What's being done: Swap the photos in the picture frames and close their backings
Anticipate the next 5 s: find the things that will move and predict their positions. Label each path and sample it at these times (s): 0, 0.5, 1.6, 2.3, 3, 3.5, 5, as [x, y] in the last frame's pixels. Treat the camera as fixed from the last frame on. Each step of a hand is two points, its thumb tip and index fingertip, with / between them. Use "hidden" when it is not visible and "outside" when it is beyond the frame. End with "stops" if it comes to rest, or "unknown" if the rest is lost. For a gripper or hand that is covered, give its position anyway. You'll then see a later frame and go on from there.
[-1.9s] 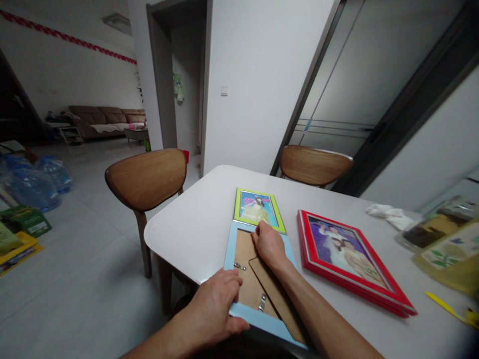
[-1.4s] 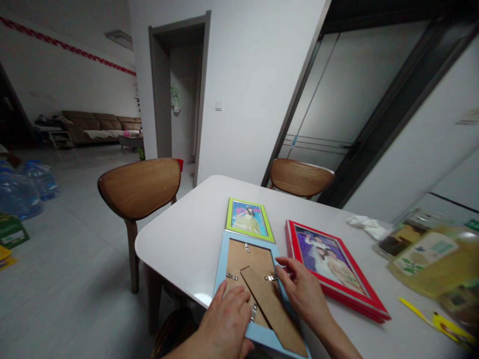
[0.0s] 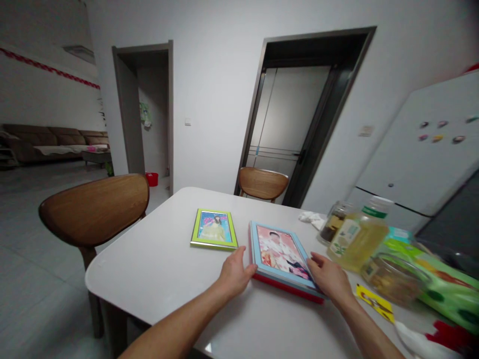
lime green picture frame: [214, 228] [206, 253] [201, 265] [203, 274] [203, 274] [205, 275] [207, 279]
brown backing board with stand: hidden hidden [189, 265] [193, 272] [192, 271] [196, 270] [201, 279]
photo of woman in gown with cream paper insert: [214, 228] [206, 252] hidden hidden hidden hidden hidden
left hand: [254, 265]/[246, 246] [207, 292]/[203, 277] [183, 296]/[175, 256] [179, 316]/[177, 279] [183, 321]/[181, 303] [183, 324]/[182, 303] [186, 329]/[183, 304]
right hand: [309, 258]/[310, 253] [224, 282]/[223, 264] [207, 289]/[208, 266] [210, 295]/[205, 280] [199, 295]/[196, 293] [187, 267]/[186, 268] [227, 269]/[221, 265]

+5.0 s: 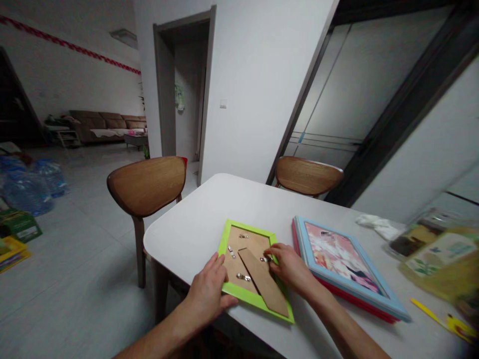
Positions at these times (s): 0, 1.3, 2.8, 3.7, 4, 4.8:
brown backing board with stand: [252, 265] [212, 242] [198, 246] stops
photo of woman in gown with cream paper insert: hidden [254, 260] [217, 249] [220, 246] [229, 224] [256, 262]
left hand: [232, 306]/[229, 283] [199, 242]/[200, 242] [197, 255]/[197, 237] [221, 279]/[234, 252] [220, 241]/[223, 228] [242, 286]/[240, 259]
right hand: [271, 260]/[263, 254] [275, 271]/[278, 260] [284, 277]/[288, 261] [236, 247]/[243, 228] [245, 243]/[246, 237] [273, 258]/[265, 244]

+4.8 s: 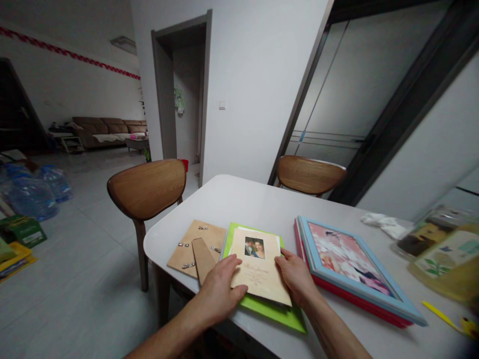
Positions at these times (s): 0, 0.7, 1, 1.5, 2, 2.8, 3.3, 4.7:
lime green picture frame: [258, 272] [258, 272] [258, 272] [258, 272] [258, 272] [256, 262] [257, 264] [255, 267]
brown backing board with stand: [198, 251] [198, 251] [202, 253] [196, 251] [256, 265] [256, 259] [257, 263] [252, 267]
left hand: [243, 289]/[241, 261] [250, 299]/[248, 270] [202, 276]/[201, 250] [185, 275]/[188, 253] [251, 299]/[251, 274] [248, 308]/[245, 285] stops
right hand: [275, 260]/[266, 245] [274, 257]/[276, 258] [253, 258]/[250, 249] [205, 278]/[202, 258] [277, 299]/[272, 280] [252, 300]/[245, 283] [274, 272]/[268, 262] [247, 237]/[245, 239]

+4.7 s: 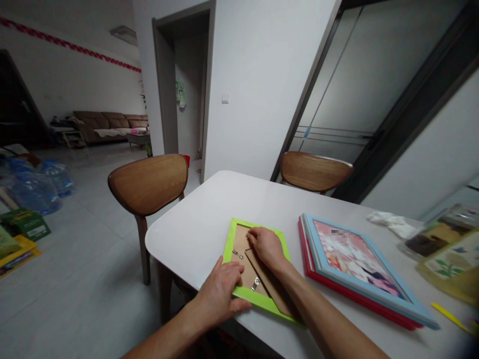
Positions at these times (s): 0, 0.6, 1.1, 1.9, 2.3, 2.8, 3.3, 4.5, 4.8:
light blue picture frame: [356, 260] [356, 260] [356, 260] [356, 260] [356, 260] [356, 260] [352, 285] [248, 206] [248, 206]
red picture frame: [356, 299] [356, 299] [356, 299] [356, 299] [356, 299] [356, 299] [362, 295] [279, 233] [279, 233]
lime green picture frame: [259, 265] [260, 265] [253, 261] [259, 252] [310, 248] [368, 250] [357, 249] [267, 204] [267, 204]
brown backing board with stand: [257, 266] [259, 264] [253, 257] [258, 251] [308, 236] hidden hidden hidden hidden
photo of woman in gown with cream paper insert: hidden hidden hidden hidden hidden [366, 247] [357, 248] [269, 202] [269, 202]
left hand: [250, 309]/[247, 285] [252, 313]/[247, 288] [247, 302]/[243, 287] [245, 289]/[237, 280] [301, 286]/[279, 257] [346, 258]/[333, 236] [336, 266]/[328, 249] [250, 238]/[241, 220] [295, 234]/[272, 203]
right hand: [250, 234]/[248, 236] [257, 224]/[257, 230] [254, 283]/[244, 285] [303, 272]/[290, 261] [298, 260]/[289, 249] [413, 262]/[410, 249] [373, 244]/[370, 238] [322, 243]/[326, 232] [308, 236]/[317, 211]

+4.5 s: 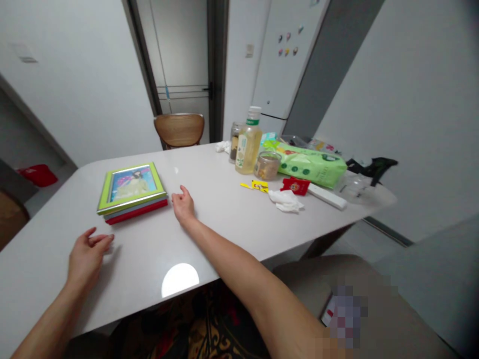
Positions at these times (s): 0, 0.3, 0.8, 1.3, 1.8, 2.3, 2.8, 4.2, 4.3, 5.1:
light blue picture frame: [135, 207] [135, 207] [135, 207] [135, 207] [135, 207] [135, 207] [135, 207] [125, 194] [125, 195] [108, 195]
red picture frame: [137, 213] [137, 213] [137, 213] [137, 213] [137, 213] [137, 213] [137, 213] [126, 218] [129, 219] [120, 216]
lime green picture frame: [132, 186] [132, 186] [132, 186] [132, 186] [136, 196] [157, 203] [146, 193] [150, 262] [150, 262] [153, 252]
photo of woman in gown with cream paper insert: [132, 184] [132, 184] [132, 184] [132, 184] [134, 194] [156, 203] [147, 191] hidden hidden hidden
left hand: [116, 236]/[101, 226] [107, 218]/[90, 195] [78, 211]/[65, 181] [40, 172]/[82, 202] [112, 218]/[120, 221] [121, 219]/[118, 214] [117, 223]/[112, 211] [163, 319]/[155, 295] [164, 315]/[154, 294] [121, 288]/[115, 268]
right hand: [175, 197]/[179, 185] [132, 208]/[140, 178] [90, 207]/[104, 170] [90, 160]/[105, 197] [125, 223]/[118, 218] [157, 203]/[161, 189] [147, 198]/[148, 183] [151, 205]/[150, 198] [153, 204]/[152, 196] [155, 243]/[152, 245]

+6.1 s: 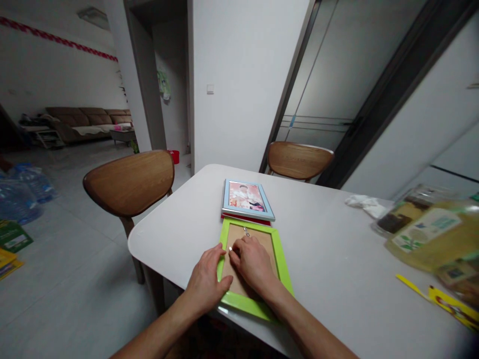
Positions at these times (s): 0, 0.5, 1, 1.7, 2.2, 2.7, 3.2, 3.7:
lime green picture frame: [252, 263] [254, 267] [254, 268] [254, 279] [257, 268] [258, 270] [263, 276] [266, 282]
brown backing board with stand: [251, 260] [252, 266] [253, 266] [260, 255] [210, 252] [191, 252] stops
photo of woman in gown with cream paper insert: hidden hidden hidden hidden [257, 262] [257, 267] [263, 270] [266, 277]
left hand: [226, 276]/[227, 252] [227, 278]/[226, 252] [227, 275]/[225, 251] [230, 268]/[226, 247] [192, 247]/[190, 251] [172, 244]/[170, 237] [285, 328]/[279, 280] [289, 347]/[272, 282]
right hand: [233, 249]/[235, 252] [248, 235]/[244, 229] [267, 267]/[264, 261] [269, 273]/[266, 248] [264, 267]/[264, 250] [287, 268]/[289, 247] [294, 269]/[302, 245] [294, 272]/[299, 248]

